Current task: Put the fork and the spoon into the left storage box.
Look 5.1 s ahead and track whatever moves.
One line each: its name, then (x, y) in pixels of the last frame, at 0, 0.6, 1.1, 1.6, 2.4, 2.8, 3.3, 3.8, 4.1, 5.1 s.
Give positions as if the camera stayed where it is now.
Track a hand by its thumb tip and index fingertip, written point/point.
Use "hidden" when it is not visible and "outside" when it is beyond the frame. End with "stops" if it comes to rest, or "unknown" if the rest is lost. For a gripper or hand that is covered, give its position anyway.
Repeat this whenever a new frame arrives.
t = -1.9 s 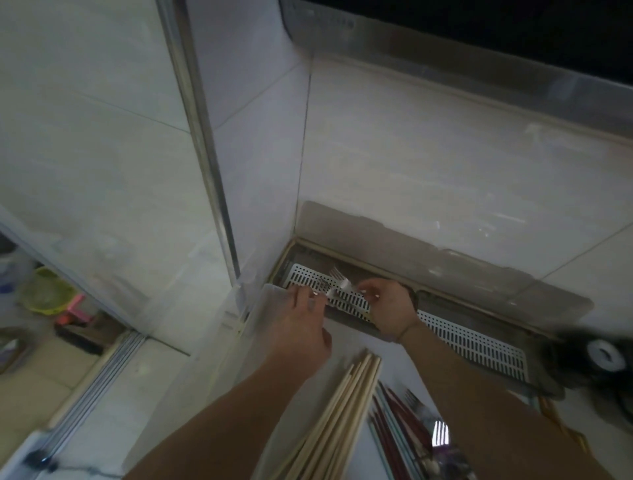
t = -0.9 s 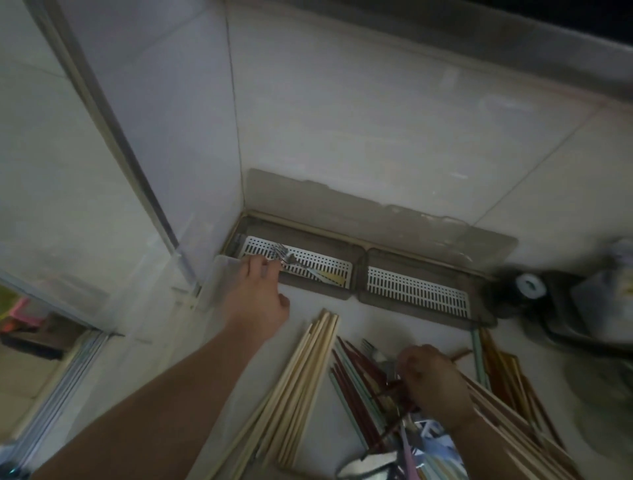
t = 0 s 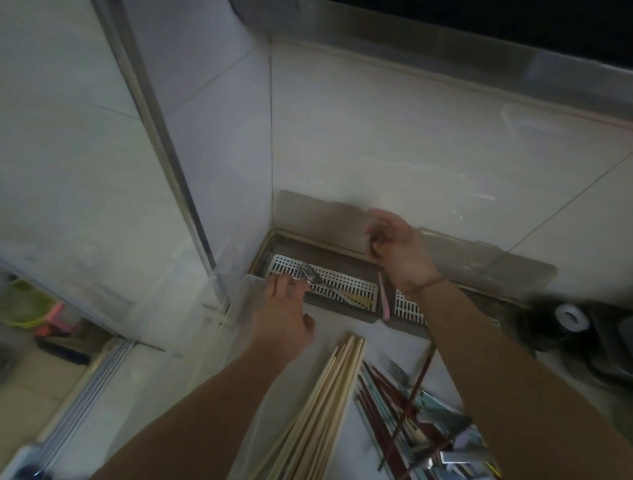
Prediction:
fork with pale pink handle: (381, 277) (337, 291) stops
fork with green handle: (422, 394) (422, 394) (422, 394) (429, 400) (439, 357) (348, 278) (334, 285) (334, 285) (334, 285) hidden
steel fork: hidden hidden hidden hidden hidden (442, 443) (442, 443) (442, 443) (459, 445) (361, 276)
right hand: (377, 251)/(368, 220) (352, 269)/(341, 265) (436, 387)/(431, 384) (437, 416)/(439, 408) (451, 358)/(442, 353) (365, 284)/(359, 283) (378, 278)/(372, 277) (461, 455)/(462, 453) outside/(460, 459) (382, 287)/(368, 290)

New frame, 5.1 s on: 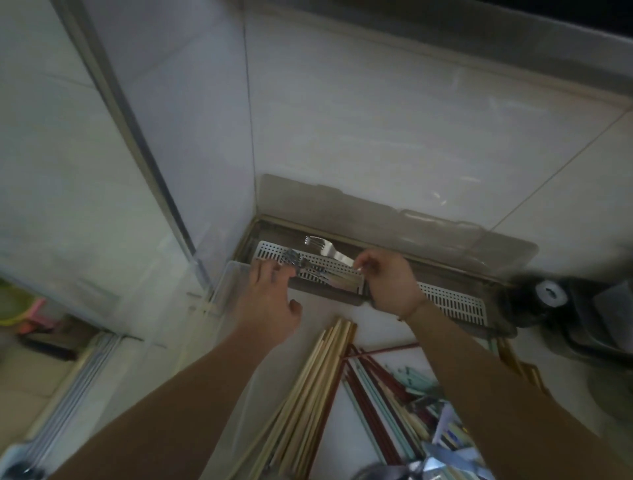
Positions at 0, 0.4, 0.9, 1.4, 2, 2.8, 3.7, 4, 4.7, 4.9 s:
steel fork: (346, 259) (328, 263) (330, 273) (330, 273) (330, 273) (330, 273) hidden hidden hidden hidden
steel table knife: (453, 457) (453, 457) (453, 457) (453, 457) outside (430, 320) (322, 268) (331, 268) stops
right hand: (367, 270)/(354, 273) (339, 272)/(328, 274) (409, 276)/(403, 272) (470, 420)/(462, 411) outside/(480, 470) (436, 331)/(425, 314) (336, 273)/(328, 273) (381, 302)/(375, 298) (455, 400)/(437, 391) (450, 398)/(438, 396)

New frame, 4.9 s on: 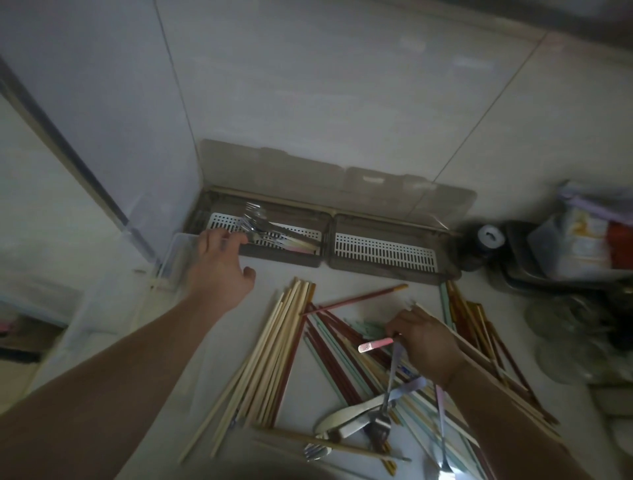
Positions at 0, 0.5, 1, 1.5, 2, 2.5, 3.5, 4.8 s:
steel fork: (390, 340) (348, 238) (284, 210) (274, 235) (278, 238) (278, 238) (278, 238) hidden
fork with purple handle: (390, 386) (390, 386) (390, 386) (390, 386) (390, 386) (388, 381) (384, 362) (284, 242)
right hand: (402, 339)/(392, 339) (352, 239)/(347, 237) (287, 219)/(284, 204) (284, 239)/(271, 235) (329, 266)/(320, 262) (362, 429)/(353, 424) (376, 375)/(373, 376) (346, 278)/(340, 277)

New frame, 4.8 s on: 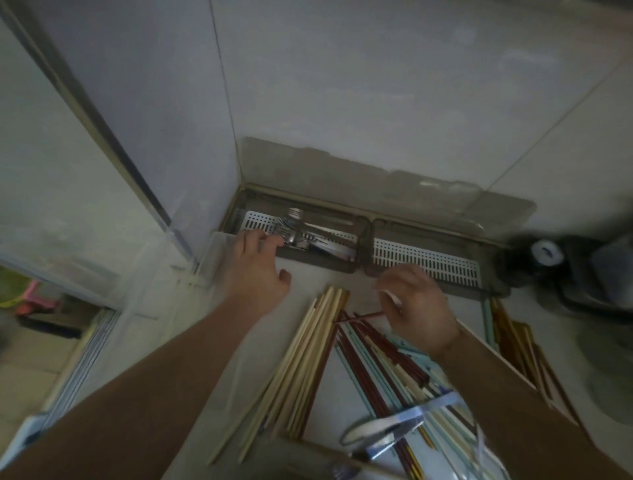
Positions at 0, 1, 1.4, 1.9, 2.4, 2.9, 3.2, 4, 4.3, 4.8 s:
steel table knife: (404, 416) (404, 390) (332, 230) (310, 232) (308, 235) (308, 235) (308, 235) hidden hidden hidden
steel fork: (381, 444) (381, 444) (381, 444) (381, 444) (381, 444) (384, 463) (388, 438) (315, 235) (309, 238) (315, 244)
right hand: (385, 291)/(378, 288) (410, 388)/(403, 384) (348, 243)/(337, 241) (326, 247)/(318, 248) (367, 314)/(371, 319) (386, 455)/(379, 440) (383, 411)/(382, 415) (330, 232)/(317, 232) (330, 232)/(319, 233) (459, 339)/(452, 329)

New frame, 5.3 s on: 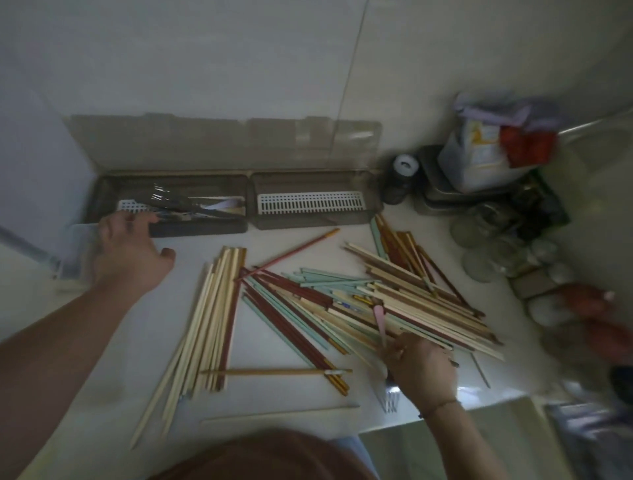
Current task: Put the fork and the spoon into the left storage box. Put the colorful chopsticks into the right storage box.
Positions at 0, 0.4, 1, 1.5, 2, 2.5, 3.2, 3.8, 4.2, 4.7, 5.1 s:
fork with pink handle: (385, 348) (376, 321) (180, 190) (190, 202) (203, 204) stops
left hand: (166, 250)/(152, 218) (166, 250)/(150, 219) (165, 251)/(148, 219) (164, 250)/(151, 217) (165, 250)/(152, 219) (202, 248)/(189, 231) (294, 316)/(293, 292) (387, 346)/(387, 307) (325, 347)/(324, 323) (239, 329)/(226, 299) (242, 298)/(239, 268)
right hand: (388, 344)/(393, 356) (373, 316)/(377, 334) (193, 200)/(181, 194) (206, 201)/(191, 201) (274, 168)/(258, 155) (372, 267)/(373, 269) (393, 307)/(384, 300) (432, 296)/(424, 269) (348, 367)/(331, 324) (295, 411)/(286, 381) (298, 373)/(294, 357)

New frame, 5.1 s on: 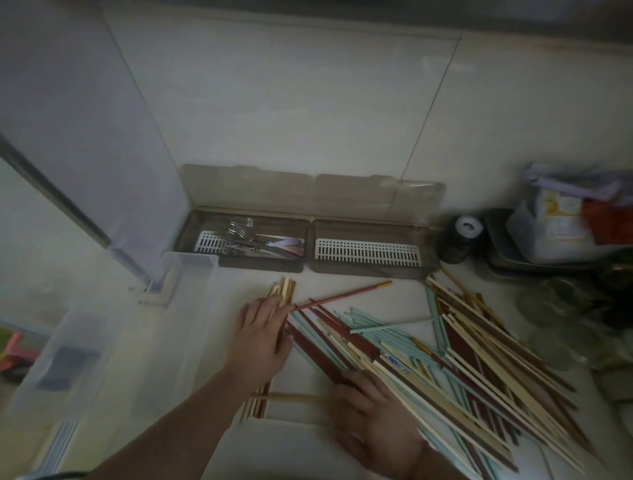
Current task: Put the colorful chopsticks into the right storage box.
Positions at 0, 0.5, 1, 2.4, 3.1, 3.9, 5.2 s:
red chopstick with yellow tip: (343, 295) (349, 300) (412, 252) (311, 354) (352, 319) (383, 243) (363, 255)
light brown chopstick with pale tip: (297, 398) (297, 398) (297, 398) (297, 398) (297, 398) (297, 398) (362, 420)
left hand: (289, 337)/(290, 307) (300, 303)/(305, 301) (313, 272)/(316, 261) (314, 278)/(316, 269) stops
right hand: (332, 428)/(330, 410) (345, 313)/(337, 294) (411, 256)/(403, 246) (309, 349)/(314, 362) (350, 317)/(342, 321) (376, 249)/(370, 241) (355, 402)/(343, 384)

